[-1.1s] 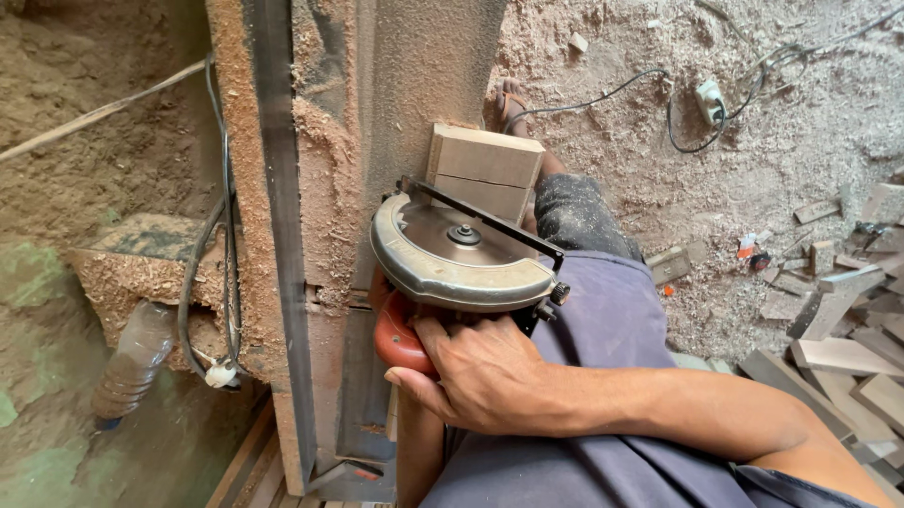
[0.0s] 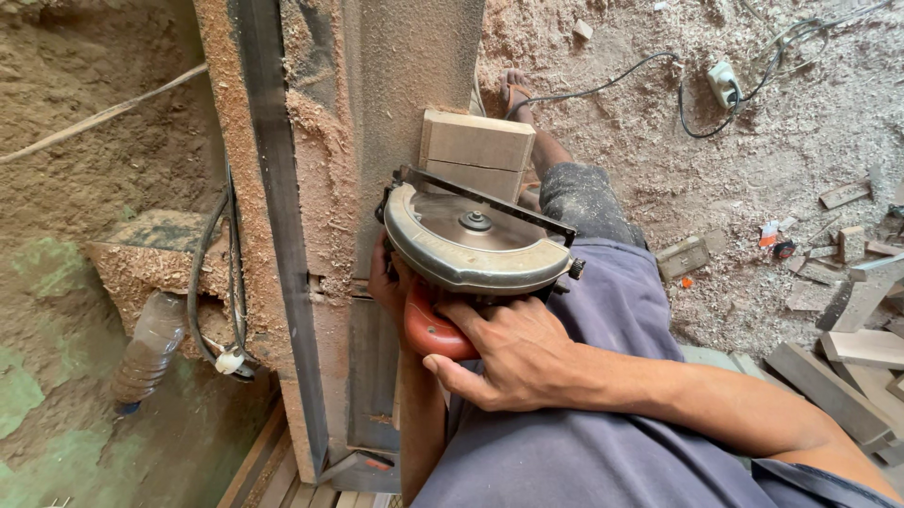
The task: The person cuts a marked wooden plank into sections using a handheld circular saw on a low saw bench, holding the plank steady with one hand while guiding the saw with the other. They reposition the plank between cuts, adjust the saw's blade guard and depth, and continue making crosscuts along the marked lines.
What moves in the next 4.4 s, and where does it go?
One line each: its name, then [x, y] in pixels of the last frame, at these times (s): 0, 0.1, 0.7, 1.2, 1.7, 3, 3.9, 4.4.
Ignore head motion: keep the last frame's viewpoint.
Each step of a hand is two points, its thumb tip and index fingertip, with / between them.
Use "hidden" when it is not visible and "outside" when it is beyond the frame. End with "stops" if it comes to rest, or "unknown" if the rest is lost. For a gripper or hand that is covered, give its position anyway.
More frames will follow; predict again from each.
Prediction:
circular saw with red handle: [466, 261] [470, 262] [456, 257] [614, 295] [726, 300] [579, 223] [546, 191] [616, 198]
marked wooden plank: [473, 158] [473, 158] [473, 158] [473, 158] [436, 292] [446, 300] [444, 308] [444, 296]
left hand: [399, 247]/[407, 223] [400, 249]/[403, 226] [401, 268]/[392, 251] [379, 243]/[373, 233] [474, 303]/[394, 295] [508, 284]/[445, 261] [502, 284]/[447, 259] [497, 282]/[426, 261]
right hand: [435, 368]/[446, 307] [441, 368]/[450, 307] [423, 379]/[434, 327] [568, 374]/[583, 315] [710, 321]/[722, 293] [598, 259]/[586, 235] [564, 222]/[559, 205] [630, 233]/[627, 199]

